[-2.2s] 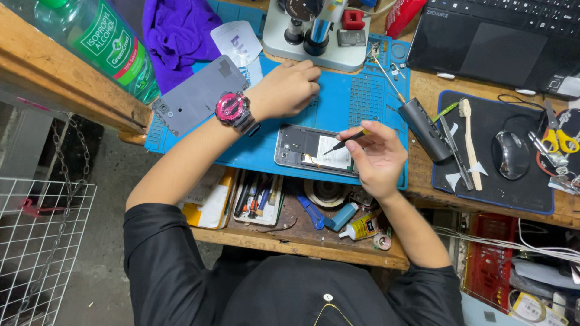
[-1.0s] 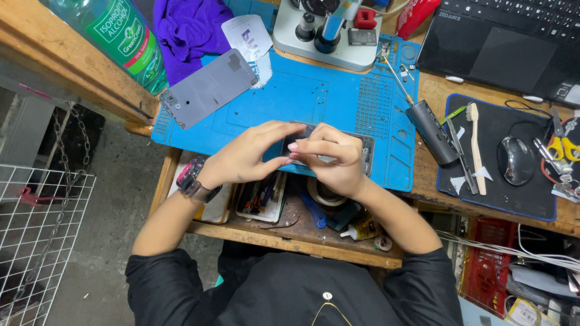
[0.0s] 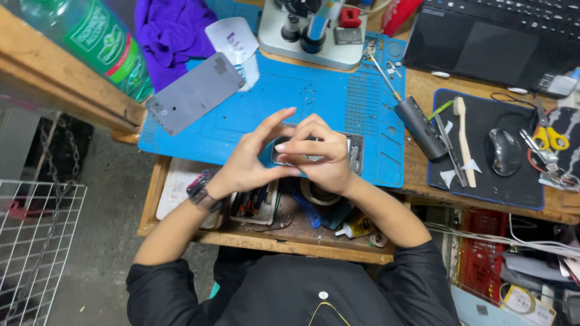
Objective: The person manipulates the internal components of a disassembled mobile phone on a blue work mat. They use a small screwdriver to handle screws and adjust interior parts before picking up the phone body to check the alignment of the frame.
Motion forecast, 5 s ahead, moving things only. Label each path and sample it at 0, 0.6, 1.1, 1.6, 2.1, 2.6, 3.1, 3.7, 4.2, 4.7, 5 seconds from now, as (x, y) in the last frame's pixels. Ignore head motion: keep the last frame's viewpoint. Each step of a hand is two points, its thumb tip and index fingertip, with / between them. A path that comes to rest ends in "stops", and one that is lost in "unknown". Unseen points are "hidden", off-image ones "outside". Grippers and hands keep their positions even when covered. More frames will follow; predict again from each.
small black screwdriver with yellow cap: hidden hidden hidden (294, 141) (332, 146) (350, 146) (285, 151) hidden hidden hidden hidden
left hand: (291, 165)/(291, 116) (285, 164)/(291, 117) (289, 162)/(286, 119) (278, 168)/(283, 155) (273, 165)/(277, 158) (298, 119)/(295, 112) (305, 104)/(302, 100) (278, 159)/(288, 120) (277, 160)/(286, 117) (277, 161)/(279, 111) (287, 171)/(287, 121)
right hand: (282, 161)/(281, 147) (293, 156)/(276, 146) (284, 162)/(279, 144) (302, 144)/(301, 126) (337, 149)/(342, 132) (357, 149)/(370, 131) (291, 149)/(290, 134) (272, 158)/(269, 140) (284, 154)/(265, 143) (283, 150)/(269, 142) (276, 155)/(270, 147)

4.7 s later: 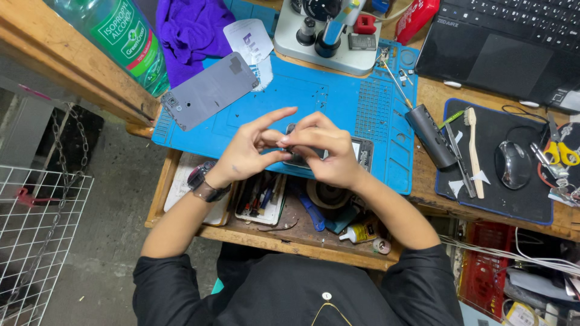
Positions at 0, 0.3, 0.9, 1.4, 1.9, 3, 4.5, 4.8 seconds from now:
smartphone body with exposed battery: (326, 150) (326, 150) (326, 150) (326, 150) (326, 150) (326, 150) (341, 141) (346, 137)
small black screwdriver with yellow cap: hidden hidden hidden (301, 144) (350, 149) (415, 137) (398, 135) (398, 135)
left hand: (289, 160)/(293, 110) (298, 169)/(301, 120) (291, 158)/(294, 121) (283, 165)/(283, 151) (283, 160)/(282, 155) (323, 98)/(327, 88) (334, 181)/(345, 103) (344, 185)/(350, 98)
right hand: (295, 148)/(283, 139) (289, 153)/(284, 145) (298, 152)/(289, 145) (308, 144)/(312, 133) (363, 150)/(376, 140) (414, 127)/(423, 107) (343, 181)/(365, 125) (342, 184)/(350, 132)

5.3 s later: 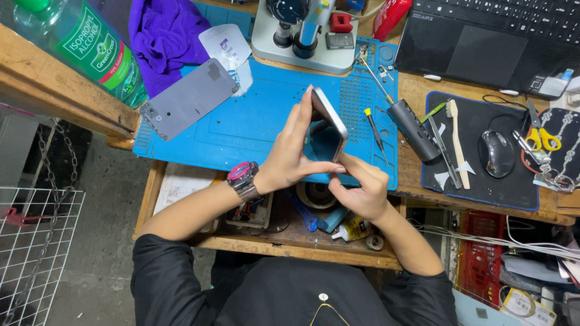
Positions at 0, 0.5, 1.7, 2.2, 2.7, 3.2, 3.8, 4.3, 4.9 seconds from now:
smartphone body with exposed battery: (325, 129) (347, 133) (355, 140) (355, 142) (359, 149) (360, 150) (345, 168) (333, 167) (327, 166)
left hand: (341, 172)/(306, 85) (347, 181)/(330, 94) (351, 179)/(337, 104) (342, 177)/(344, 107) (339, 176)/(345, 114) (339, 176)/(349, 116) (317, 156)/(359, 151) (331, 155)/(363, 166) (340, 158)/(366, 177)
right hand: (334, 172)/(337, 154) (345, 178)/(348, 162) (352, 170)/(356, 168) (364, 169)/(379, 137) (386, 174)/(393, 146) (391, 179)/(394, 152) (383, 194)/(379, 167) (378, 192)/(370, 174) (379, 196)/(370, 175)

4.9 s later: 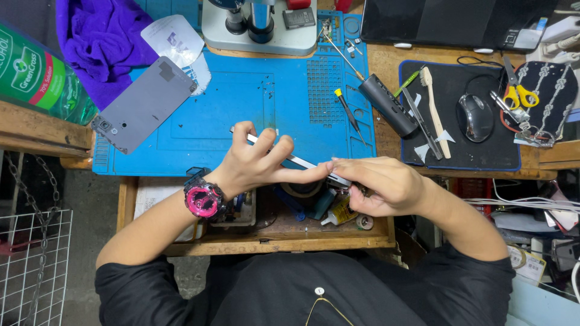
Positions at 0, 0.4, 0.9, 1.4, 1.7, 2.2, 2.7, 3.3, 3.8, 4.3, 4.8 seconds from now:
smartphone body with exposed battery: (294, 160) (295, 160) (290, 149) (292, 139) (298, 137) (302, 139) (316, 141) (325, 142) (331, 145) (329, 139) (327, 139)
left hand: (307, 150)/(334, 166) (305, 152)/(332, 166) (295, 136)/(331, 159) (290, 124)/(328, 147) (283, 107)/(303, 99) (309, 145)/(286, 94) (330, 148)/(311, 96) (338, 154)/(329, 99) (335, 165)/(343, 103) (352, 173)/(348, 120) (344, 167)/(354, 142)
right hand: (352, 183)/(339, 164) (350, 192)/(334, 173) (340, 182)/(331, 165) (341, 175)/(334, 158) (340, 177)/(325, 143) (337, 176)/(324, 150) (338, 172)/(332, 151) (339, 172)/(342, 146) (344, 165)/(348, 148) (346, 168)/(349, 147) (347, 163)/(345, 142)

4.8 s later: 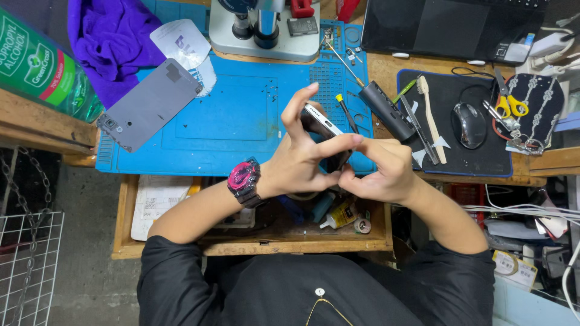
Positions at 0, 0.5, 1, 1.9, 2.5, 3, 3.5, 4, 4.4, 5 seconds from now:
smartphone body with exposed battery: (329, 138) (320, 142) (306, 142) (310, 144) (315, 144) (307, 142) (303, 142) (309, 120) (286, 126) (285, 122)
left hand: (344, 167)/(356, 141) (322, 148)/(322, 120) (312, 137)/(319, 132) (313, 138)/(325, 120) (331, 153)/(345, 145) (330, 148)/(343, 148) (327, 148)/(342, 150) (293, 134)/(244, 68) (306, 135)/(245, 67) (306, 131)/(252, 66)
right hand: (347, 162)/(347, 141) (341, 160)/(340, 139) (342, 170)/(335, 151) (353, 181)/(341, 158) (357, 180)/(352, 168) (350, 180)/(344, 165) (347, 180)/(344, 166) (353, 172)/(354, 154) (326, 173)/(327, 151) (326, 170)/(322, 152)

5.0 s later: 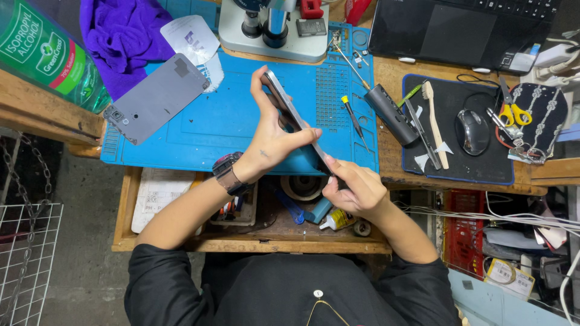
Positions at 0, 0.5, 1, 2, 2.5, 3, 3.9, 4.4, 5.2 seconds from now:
smartphone body with exposed battery: (296, 123) (299, 120) (301, 121) (307, 112) (309, 109) (302, 100) (298, 101) (305, 106) (306, 108)
left hand: (317, 133)/(266, 66) (319, 130)/(270, 60) (320, 132)/(270, 64) (329, 127)/(285, 50) (331, 124)/(288, 49) (320, 107)/(276, 46) (318, 105)/(270, 47) (327, 119)/(279, 47) (328, 122)/(282, 47)
right hand: (335, 173)/(333, 156) (330, 176)/(333, 155) (333, 173)/(335, 153) (332, 169)/(329, 143) (331, 165)/(332, 141) (320, 152)/(323, 132) (319, 151)/(322, 130) (326, 158)/(329, 139) (329, 160)/(331, 139)

